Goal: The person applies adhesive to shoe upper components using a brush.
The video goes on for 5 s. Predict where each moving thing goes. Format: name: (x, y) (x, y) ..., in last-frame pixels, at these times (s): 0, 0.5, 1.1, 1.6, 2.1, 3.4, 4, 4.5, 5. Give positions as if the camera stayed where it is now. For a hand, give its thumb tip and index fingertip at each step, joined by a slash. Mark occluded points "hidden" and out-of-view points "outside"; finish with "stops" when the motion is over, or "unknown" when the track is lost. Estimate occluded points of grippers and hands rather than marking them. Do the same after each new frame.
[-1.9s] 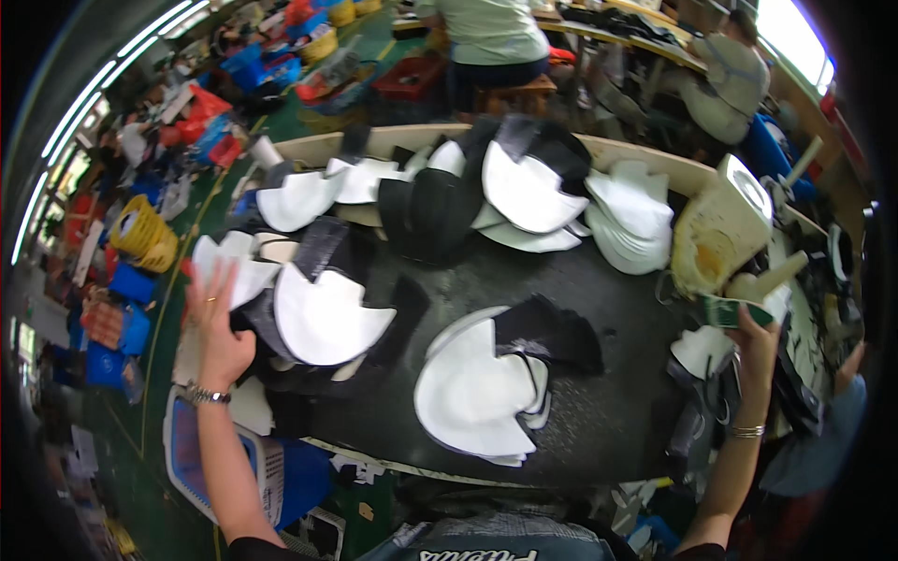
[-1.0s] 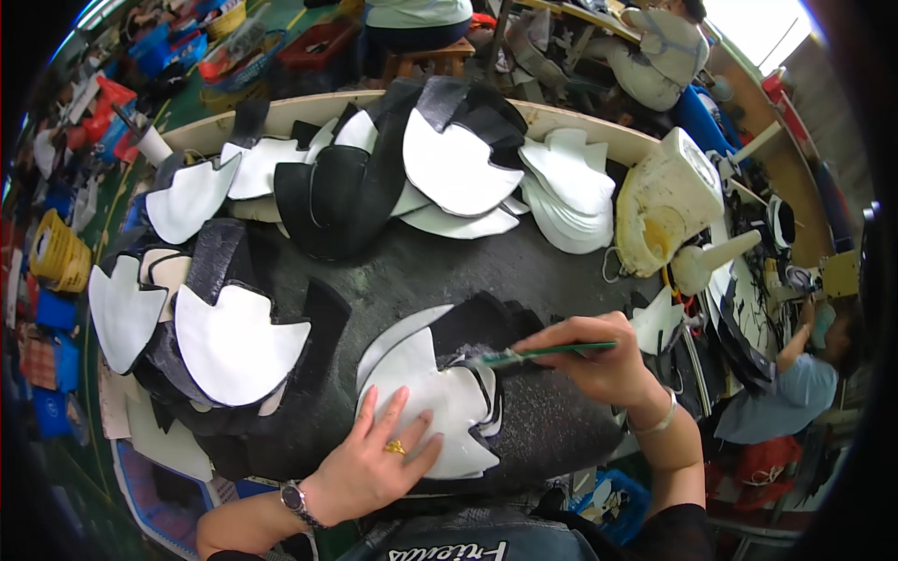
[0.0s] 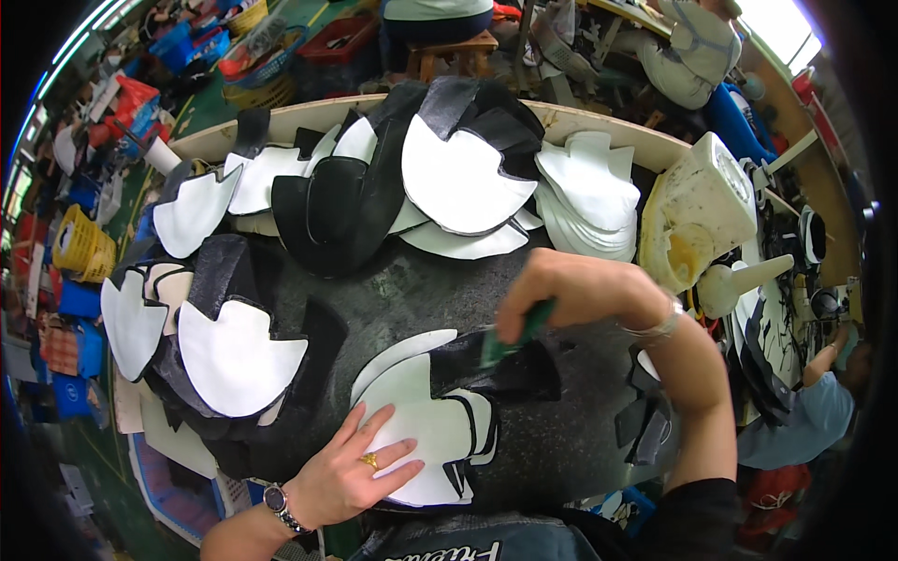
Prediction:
green glue brush: (516, 331) (577, 324) (722, 271) (705, 293) (494, 408) (644, 321) (712, 265) (703, 314) (508, 419)
white and black shoe upper: (418, 421) (416, 419) (393, 330) (414, 282) stops
white and black shoe upper: hidden hidden (456, 423) (430, 407) (434, 405) (426, 408) (421, 404) (341, 223) (341, 223)
white and black shoe upper: hidden hidden hidden hidden hidden hidden (466, 461) (466, 461) (432, 419)
left hand: (387, 479)/(420, 467) (351, 467)/(412, 461) (330, 396)/(340, 392) (383, 479)/(427, 435) (400, 453)/(431, 434) (404, 453)/(430, 445) (374, 435)/(409, 419) (314, 301)/(263, 237) (396, 491)/(430, 448)
right hand: (537, 330)/(507, 335) (573, 331)/(557, 316) (721, 260)/(718, 254) (715, 280)/(707, 277) (515, 435)/(503, 419) (641, 323)/(628, 324) (702, 281)/(702, 263) (703, 315)/(703, 302) (513, 431)/(502, 415)

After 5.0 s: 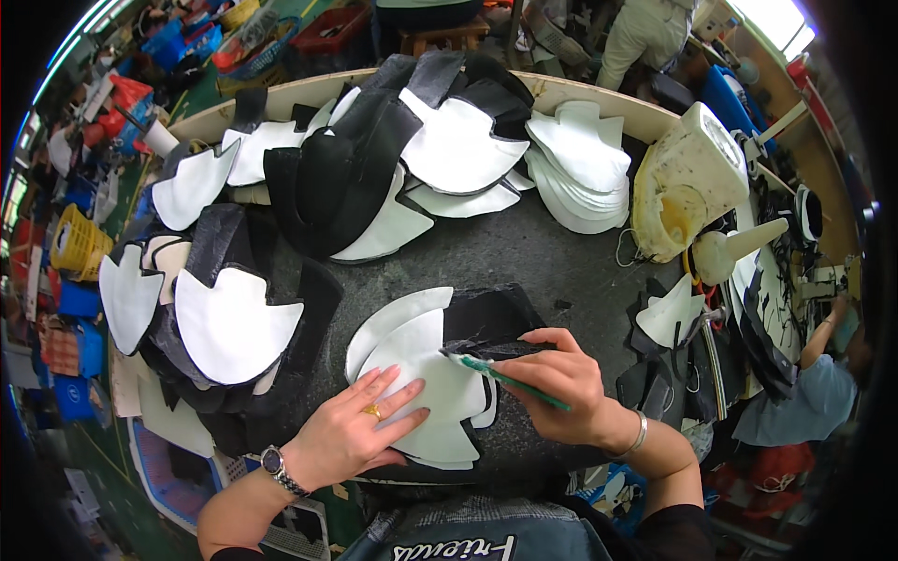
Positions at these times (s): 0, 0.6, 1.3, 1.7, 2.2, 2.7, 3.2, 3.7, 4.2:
green glue brush: (505, 379) (476, 334) (554, 306) (478, 309) (607, 269) (693, 216) (670, 293) (482, 470) (581, 349)
white and black shoe upper: (428, 381) (429, 389) (422, 387) (421, 389) (420, 389) (386, 325) (338, 210) stops
white and black shoe upper: hidden hidden hidden hidden hidden (460, 416) (460, 416) (435, 390) (427, 390)
left hand: (394, 463)/(427, 414) (393, 433)/(427, 415) (393, 429)/(422, 417) (381, 423)/(423, 416) (367, 424)/(429, 415) (350, 389)/(381, 373) (345, 355)/(372, 290) (396, 456)/(433, 419) (399, 430)/(426, 423)
right hand: (511, 392)/(499, 373) (512, 331)/(480, 328) (583, 300)/(552, 310) (515, 317)/(484, 315) (606, 278)/(601, 250) (683, 214)/(686, 198) (670, 295)/(672, 275) (523, 478)/(493, 472) (605, 348)/(569, 352)

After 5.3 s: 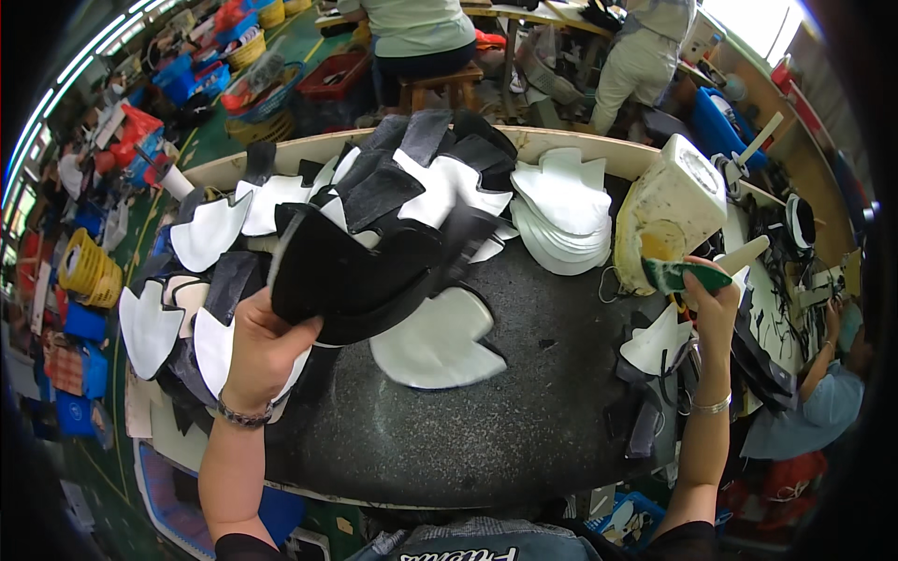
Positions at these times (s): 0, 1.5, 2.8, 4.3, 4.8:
green glue brush: (683, 276) (512, 389) (486, 358) (664, 278) (664, 278)
white and black shoe upper: (358, 278) (315, 250) stops
white and black shoe upper: (436, 341) (439, 409) (431, 424) (410, 435) (185, 360)
left hand: (321, 324)/(325, 288) (422, 468)/(436, 450) (409, 470)/(428, 460) (356, 453)/(366, 426) (207, 447)/(185, 436)
right hand: (684, 274)/(684, 261) (514, 401)/(500, 386) (525, 359)/(489, 361) (592, 345)/(595, 310) (480, 488)/(477, 409)

